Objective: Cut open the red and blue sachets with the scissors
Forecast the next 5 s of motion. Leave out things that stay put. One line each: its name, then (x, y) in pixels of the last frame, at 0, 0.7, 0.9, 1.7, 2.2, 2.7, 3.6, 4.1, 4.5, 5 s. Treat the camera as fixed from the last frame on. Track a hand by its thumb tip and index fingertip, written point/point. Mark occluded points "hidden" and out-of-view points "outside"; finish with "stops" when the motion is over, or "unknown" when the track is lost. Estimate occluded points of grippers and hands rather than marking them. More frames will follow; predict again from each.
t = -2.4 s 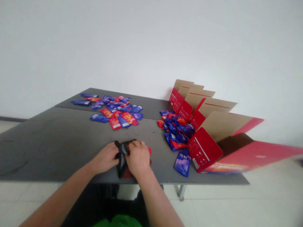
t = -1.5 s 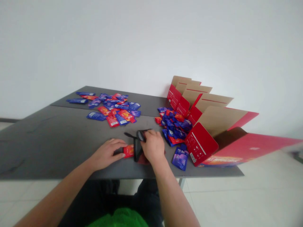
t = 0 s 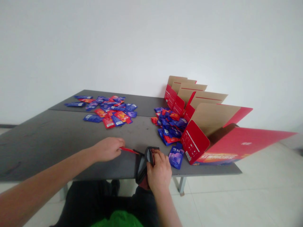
dark red and black cloth: (145, 168) (128, 161) (118, 157) (131, 142) (127, 172) (122, 173) (102, 176) (105, 172) (131, 165) (132, 166)
red sachet: (129, 150) hidden hidden (124, 150) (116, 160) (116, 159) hidden hidden (118, 165) (119, 165)
right hand: (153, 161)/(151, 155) (133, 156)/(131, 149) (122, 151)/(120, 148) (135, 137)/(135, 136) (133, 159)/(135, 157) (130, 161)/(133, 159) (111, 163)/(111, 162) (114, 160)/(114, 160) (134, 157)/(133, 153) (136, 158)/(134, 154)

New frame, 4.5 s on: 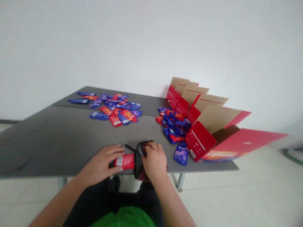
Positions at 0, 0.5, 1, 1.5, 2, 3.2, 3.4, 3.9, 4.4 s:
dark red and black cloth: (141, 161) (142, 162) (145, 158) (148, 159) (148, 159) (155, 163) (155, 163) (156, 163) (156, 157)
red sachet: (127, 161) (128, 161) (129, 162) (130, 161) (129, 160) (128, 162) (129, 156) (143, 123) (182, 117)
left hand: (121, 166)/(126, 154) (122, 167)/(126, 154) (122, 167)/(126, 154) (122, 166)/(126, 153) (122, 165)/(126, 152) (120, 167)/(123, 157) (123, 157)/(124, 152) (141, 124)/(138, 125) (179, 115)/(177, 114)
right hand: (144, 153)/(143, 150) (146, 154)/(143, 151) (150, 151)/(147, 146) (152, 150)/(149, 146) (152, 152)/(149, 148) (162, 157)/(159, 151) (163, 158)/(160, 151) (162, 160)/(159, 154) (160, 163)/(157, 154)

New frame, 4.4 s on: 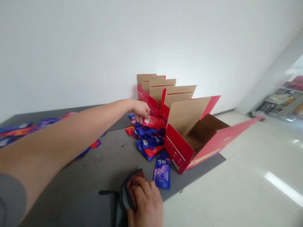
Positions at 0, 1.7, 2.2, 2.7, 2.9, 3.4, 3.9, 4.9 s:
dark red and black cloth: (127, 196) hidden (133, 199) outside (91, 201) (84, 204) (91, 197) (103, 184)
red sachet: (153, 122) (156, 165) stops
blue sachet: hidden (34, 159) (5, 190) (102, 176) (69, 206) (62, 210) (71, 205) (77, 199)
left hand: (148, 121)/(146, 119) (22, 167)/(29, 158) outside/(2, 196) (66, 207)/(74, 197) (64, 216)/(71, 200) (61, 219)/(70, 200) (63, 220)/(72, 197) (66, 217)/(72, 194)

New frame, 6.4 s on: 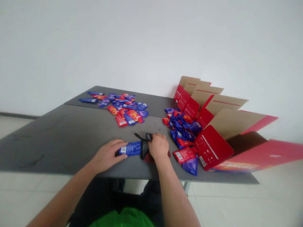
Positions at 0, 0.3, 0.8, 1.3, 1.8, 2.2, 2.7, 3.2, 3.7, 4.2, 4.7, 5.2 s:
dark red and black cloth: (147, 148) (129, 156) (131, 156) (149, 154) (149, 153) (150, 153) (136, 147) (139, 161) (141, 151) (138, 151) (136, 148) (140, 146)
blue sachet: (131, 149) (123, 151) (122, 151) (131, 149) (132, 142) (134, 135) (127, 149) (126, 149) (128, 148) stops
left hand: (126, 154)/(128, 144) (124, 154)/(127, 147) (124, 154)/(127, 146) (123, 157)/(127, 145) (122, 144)/(130, 142) (132, 141)/(128, 141) (130, 150)/(128, 149) (120, 150)/(122, 145) (120, 154)/(124, 144) stops
right hand: (149, 140)/(148, 140) (135, 146)/(135, 144) (131, 149)/(135, 146) (153, 149)/(153, 144) (153, 149)/(154, 143) (155, 150)/(155, 142) (134, 144)/(134, 140) (142, 151)/(143, 149) (143, 145)/(143, 144) (139, 144)/(138, 144) (139, 142)/(138, 143) (141, 139)/(141, 140)

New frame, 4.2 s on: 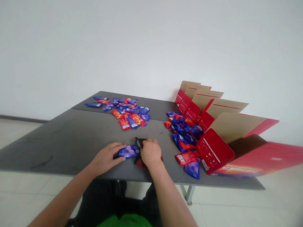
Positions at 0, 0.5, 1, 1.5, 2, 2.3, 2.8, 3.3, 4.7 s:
dark red and black cloth: (140, 154) (139, 151) (142, 149) (143, 149) (144, 148) (120, 159) (117, 160) (120, 157) (149, 164)
blue sachet: (129, 151) (128, 150) (130, 149) (130, 149) (130, 148) (140, 145) (140, 144) (143, 143) hidden
right hand: (141, 147)/(140, 148) (141, 146)/(140, 146) (144, 142)/(143, 143) (144, 142)/(143, 143) (145, 142)/(146, 141) (125, 149)/(126, 148) (125, 148)/(125, 148) (127, 146)/(127, 146) (150, 160)/(152, 155)

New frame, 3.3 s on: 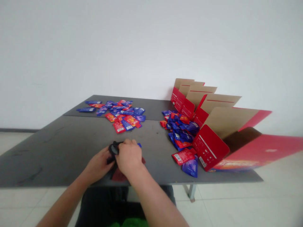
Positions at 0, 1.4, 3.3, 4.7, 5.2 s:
dark red and black cloth: (116, 162) (146, 167) hidden hidden (147, 168)
blue sachet: (139, 146) hidden hidden hidden (189, 141)
blue sachet: (86, 110) (86, 110) (87, 110) (83, 110) (99, 143)
right hand: (123, 149)/(123, 150) (147, 162)/(149, 157) unknown

